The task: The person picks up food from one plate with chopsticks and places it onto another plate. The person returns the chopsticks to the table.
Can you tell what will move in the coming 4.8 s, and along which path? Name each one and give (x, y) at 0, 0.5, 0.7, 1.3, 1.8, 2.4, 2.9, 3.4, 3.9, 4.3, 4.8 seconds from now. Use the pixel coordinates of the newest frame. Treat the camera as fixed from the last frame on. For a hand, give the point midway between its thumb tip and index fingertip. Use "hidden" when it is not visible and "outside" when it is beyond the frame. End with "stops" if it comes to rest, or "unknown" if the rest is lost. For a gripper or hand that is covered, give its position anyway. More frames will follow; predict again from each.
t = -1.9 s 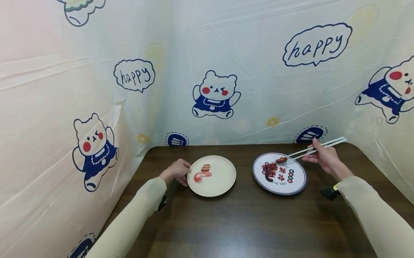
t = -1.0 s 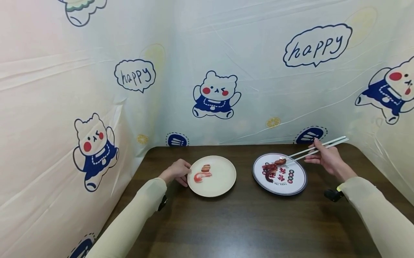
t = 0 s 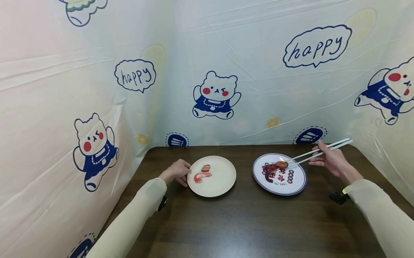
pair of pale chopsticks: (318, 151) (320, 150) (320, 150) (321, 151) (319, 148) (309, 144) (303, 141) (296, 138) (289, 138) (281, 139) (271, 138)
right hand: (312, 146) (315, 145) (315, 146) (315, 145) (311, 142) (302, 138) (295, 136) (290, 133) (283, 132) (275, 132) (265, 132)

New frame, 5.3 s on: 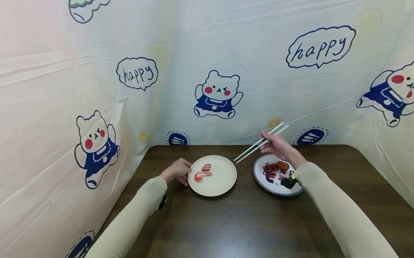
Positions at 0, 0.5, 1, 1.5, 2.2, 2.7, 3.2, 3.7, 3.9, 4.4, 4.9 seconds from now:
pair of pale chopsticks: (261, 143) (254, 144) (248, 147) (241, 148) (234, 151) (229, 154) (225, 156) stops
right hand: (256, 135) (248, 138) (243, 140) (235, 140) (227, 145) (222, 148) stops

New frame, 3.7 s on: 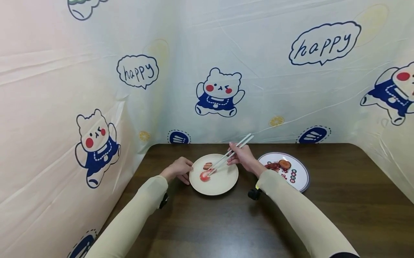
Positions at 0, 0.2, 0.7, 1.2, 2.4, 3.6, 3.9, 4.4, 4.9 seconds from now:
pair of pale chopsticks: (230, 153) (229, 153) (227, 153) (227, 154) (235, 144) (254, 141) (260, 140) (267, 139) (276, 141)
pink shrimp: (204, 176) (205, 176) (204, 176) (206, 177) (215, 168) (234, 164) (238, 164) (245, 163) (252, 164)
right hand: (223, 147) (222, 147) (220, 147) (220, 147) (230, 136) (248, 132) (253, 132) (261, 132) (270, 133)

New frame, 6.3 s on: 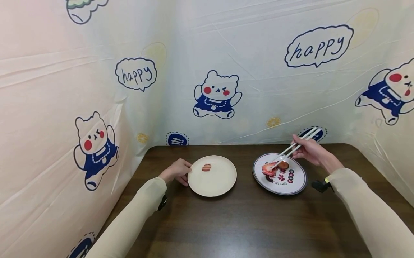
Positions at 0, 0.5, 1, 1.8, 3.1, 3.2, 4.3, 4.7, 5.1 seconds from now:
pair of pale chopsticks: (294, 148) (302, 149) (309, 151) (313, 155) (313, 157) (313, 157) (313, 156) (314, 155) (313, 152)
pink shrimp: (268, 169) (275, 171) (280, 171) (283, 174) stops
right hand: (287, 141) (296, 145) (303, 146) (307, 150) (307, 152) (307, 152) (307, 151) (307, 149) (307, 147)

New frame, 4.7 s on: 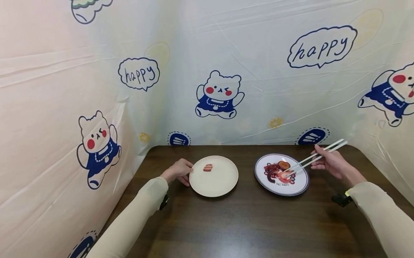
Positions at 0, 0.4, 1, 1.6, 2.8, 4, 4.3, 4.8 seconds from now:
pair of pale chopsticks: (316, 156) (315, 153) (309, 148) (304, 144) (281, 142) (260, 145) (254, 146) (244, 148)
right hand: (309, 150) (309, 148) (302, 143) (294, 139) (275, 136) (253, 139) (247, 141) (237, 142)

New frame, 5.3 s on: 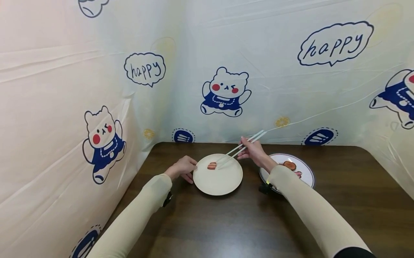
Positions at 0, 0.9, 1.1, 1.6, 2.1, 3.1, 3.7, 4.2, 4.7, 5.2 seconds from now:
pair of pale chopsticks: (241, 148) (240, 151) (239, 151) (234, 150) (236, 149) (237, 150) (240, 145) (244, 145) (249, 142) (255, 144)
striped pork belly piece: (212, 166) (212, 166) (212, 166) (212, 166) (212, 166) (215, 168) (217, 165) (222, 165) (227, 164) (233, 164)
right hand: (234, 141) (234, 144) (231, 143) (226, 143) (226, 143) (230, 144) (233, 139) (236, 137) (242, 136) (248, 136)

